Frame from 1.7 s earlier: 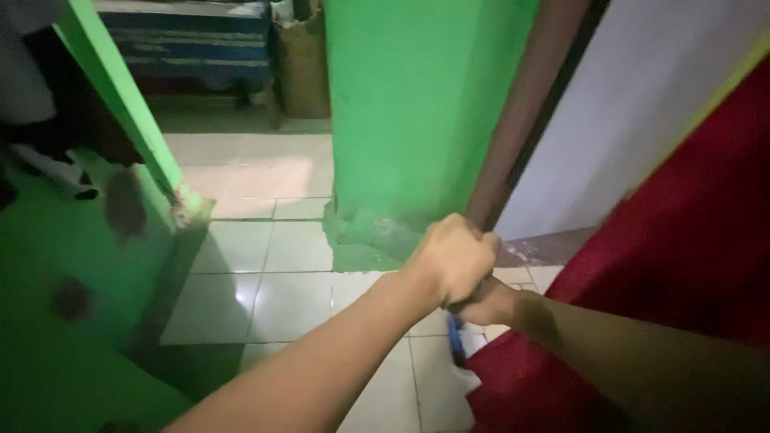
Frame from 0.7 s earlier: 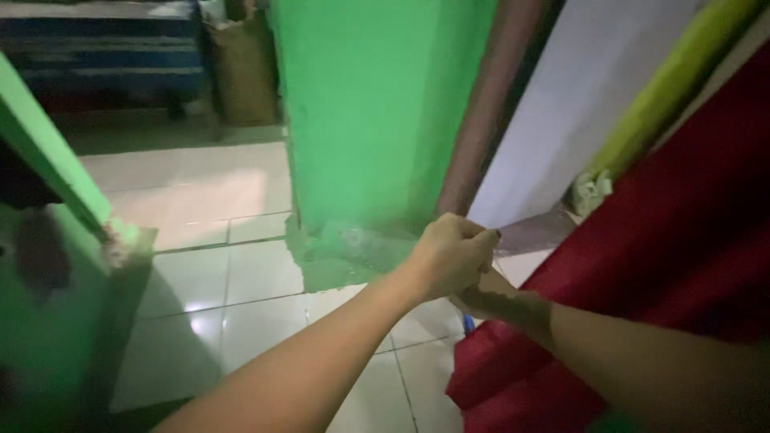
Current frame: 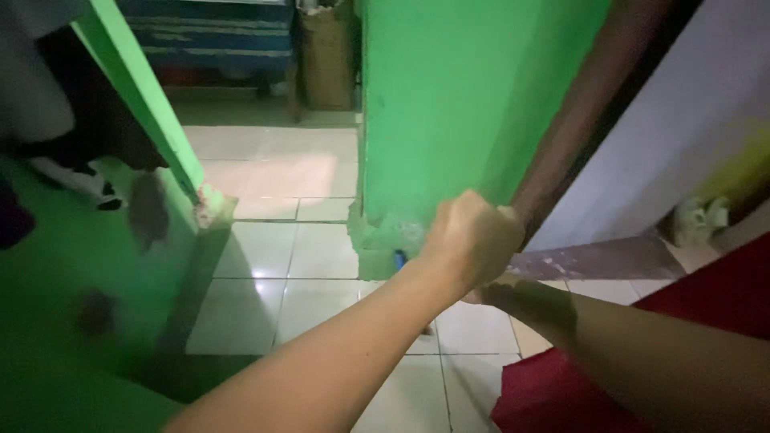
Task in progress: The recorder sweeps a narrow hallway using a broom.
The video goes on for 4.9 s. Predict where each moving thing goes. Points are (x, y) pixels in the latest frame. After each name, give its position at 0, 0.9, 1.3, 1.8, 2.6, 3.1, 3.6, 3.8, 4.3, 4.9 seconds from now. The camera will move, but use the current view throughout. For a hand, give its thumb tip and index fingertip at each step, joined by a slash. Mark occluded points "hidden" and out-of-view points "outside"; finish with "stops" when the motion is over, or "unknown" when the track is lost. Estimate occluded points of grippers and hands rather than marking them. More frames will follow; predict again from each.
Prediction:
blue broom with black bristles: (403, 262) (505, 313) (497, 303) (341, 274) outside outside (441, 381) (423, 302) (422, 382) outside
left hand: (499, 223)/(491, 238) (541, 226)/(531, 252) (495, 234)/(486, 240) (434, 206)/(420, 231) (493, 166)/(429, 266) outside outside outside outside outside
right hand: (447, 272)/(432, 260) (484, 273)/(475, 261) (452, 272)/(443, 268) (371, 283)/(352, 267) outside outside (462, 361)/(467, 358) (442, 303)/(449, 296) (438, 355)/(433, 360) outside

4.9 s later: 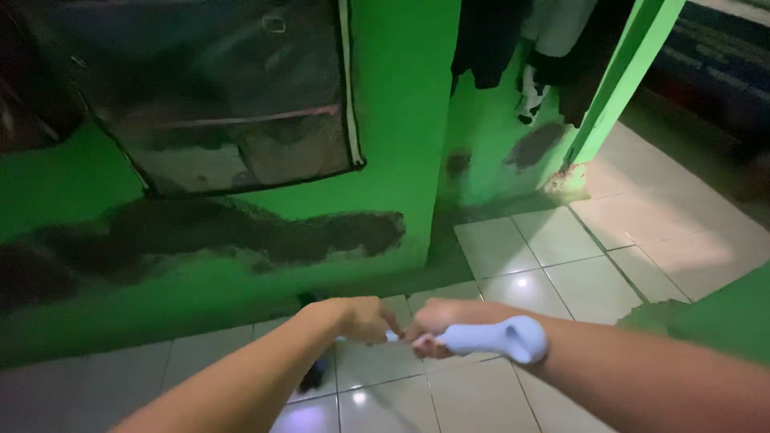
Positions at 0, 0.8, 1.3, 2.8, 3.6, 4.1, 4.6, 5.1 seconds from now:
blue broom with black bristles: (409, 338) (607, 292) (493, 302) (578, 288) (541, 266) (508, 221) (517, 227) (591, 235)
left hand: (380, 341)/(400, 331) (410, 326)/(416, 325) (447, 335)/(437, 312) (480, 332)/(479, 332) (483, 252)/(480, 264) (489, 204)/(486, 224) (491, 206)/(482, 232) (547, 197)/(538, 218)
right hand: (410, 339)/(421, 341) (621, 291)/(630, 305) (514, 295)/(501, 305) (581, 303)/(596, 307) (558, 276)/(564, 284) (519, 233)/(525, 237) (523, 228)/(525, 239) (608, 237)/(606, 243)

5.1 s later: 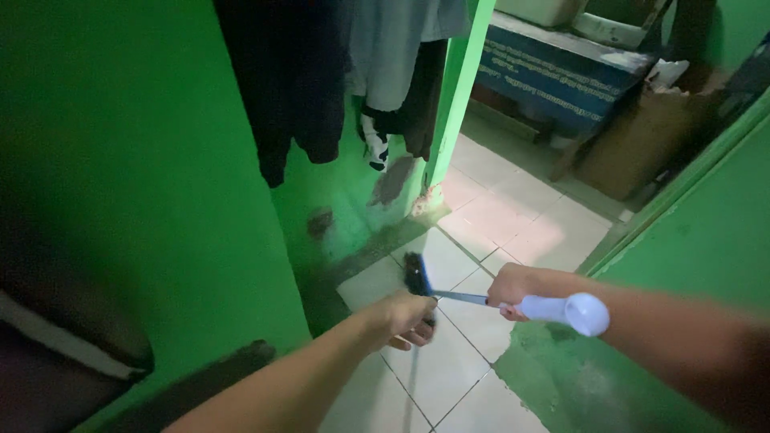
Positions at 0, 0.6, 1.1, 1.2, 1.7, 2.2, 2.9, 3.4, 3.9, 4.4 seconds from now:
blue broom with black bristles: (481, 300) (472, 299) (460, 299) (475, 288) (517, 263) (462, 351) (516, 374) (499, 398) (557, 331) (570, 425)
left hand: (434, 302)/(431, 319) (454, 273)/(460, 289) (451, 271)/(438, 289) (455, 276)/(443, 290) (472, 273)/(458, 286) (448, 323)/(441, 340) (462, 369)/(451, 384) (451, 366)/(450, 386) (562, 350)/(547, 365) (527, 408)/(540, 403)
right hand: (497, 298)/(497, 305) (464, 297)/(462, 303) (470, 304)/(469, 312) (486, 291)/(486, 298) (532, 269)/(528, 276) (477, 356)/(475, 361) (530, 378)/(516, 377) (517, 395)/(517, 403) (582, 347)/(574, 339) outside

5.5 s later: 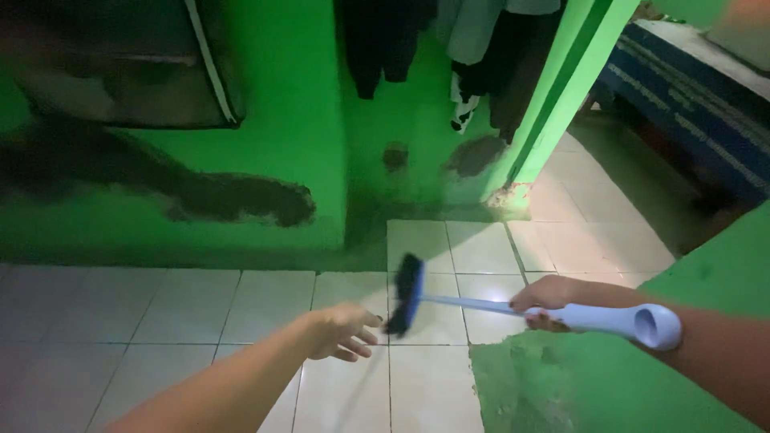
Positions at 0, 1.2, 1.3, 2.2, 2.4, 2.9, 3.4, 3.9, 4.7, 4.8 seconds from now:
blue broom with black bristles: (503, 308) (281, 383) (288, 388) (557, 281) (558, 266) (372, 315) (221, 390) (209, 394) (330, 311) (349, 311)
left hand: (376, 319)/(375, 326) (282, 362)/(281, 378) (289, 373)/(291, 379) (423, 326)/(417, 329) (411, 328)/(406, 332) (345, 319)/(348, 342) (213, 381)/(219, 382) (215, 379)/(223, 377) (350, 315)/(352, 318) (376, 318)/(379, 318)
right hand: (514, 308)/(505, 309) (282, 397)/(293, 393) (301, 402)/(307, 401) (580, 293)/(575, 291) (577, 285)/(584, 279) (402, 316)/(385, 317) (228, 400)/(247, 387) (220, 398)/(224, 398) (353, 316)/(360, 323) (377, 320)/(383, 323)

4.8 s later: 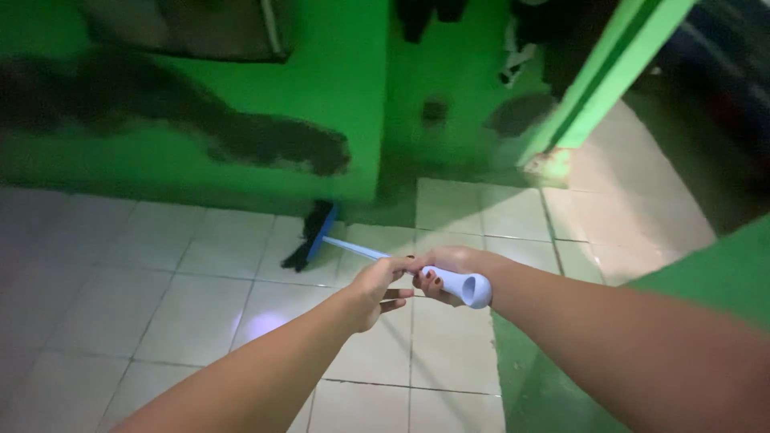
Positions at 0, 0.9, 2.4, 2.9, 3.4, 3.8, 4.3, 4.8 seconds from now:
blue broom with black bristles: (383, 256) (631, 271) (629, 247) (484, 195) (523, 199) (597, 213) (495, 244) (504, 303)
left hand: (413, 262)/(412, 265) (556, 309)/(530, 313) (639, 240)/(603, 252) (523, 187)/(523, 210) (576, 194)/(559, 213) (610, 204)/(578, 220) (542, 229)/(539, 244) (563, 290)/(567, 310)
right hand: (409, 266)/(416, 270) (638, 298)/(643, 301) (631, 263)/(643, 274) (512, 206)/(508, 216) (547, 210)/(547, 212) (599, 222)/(599, 228) (540, 245)/(536, 258) (532, 290)/(529, 308)

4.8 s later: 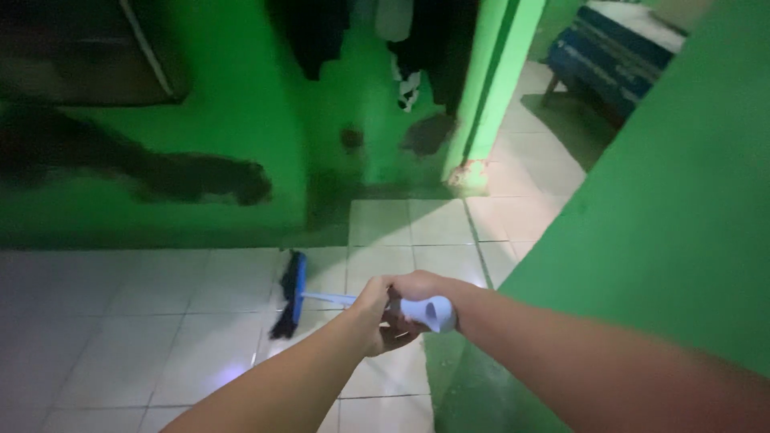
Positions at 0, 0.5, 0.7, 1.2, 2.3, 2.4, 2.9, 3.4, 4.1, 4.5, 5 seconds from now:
blue broom with black bristles: (356, 302) (463, 287) (429, 277) (274, 313) (485, 253) (494, 244) (334, 203) (186, 266) (276, 211) (366, 215) (390, 195)
left hand: (400, 283)/(409, 302) (476, 256)/(489, 277) (446, 247)/(455, 272) (299, 289)/(303, 310) (436, 269)/(426, 277) (428, 263)/(421, 273) (336, 226)/(344, 242) (195, 260)/(201, 263) (272, 208)/(275, 216) (363, 210)/(364, 221) (393, 205)/(401, 207)
right hand: (386, 289)/(385, 305) (466, 273)/(457, 279) (438, 266)/(427, 274) (288, 318)/(289, 322) (480, 249)/(486, 256) (487, 247)/(495, 253) (347, 189)/(357, 198) (176, 255)/(178, 262) (284, 207)/(283, 212) (379, 207)/(375, 216) (394, 198)/(398, 199)

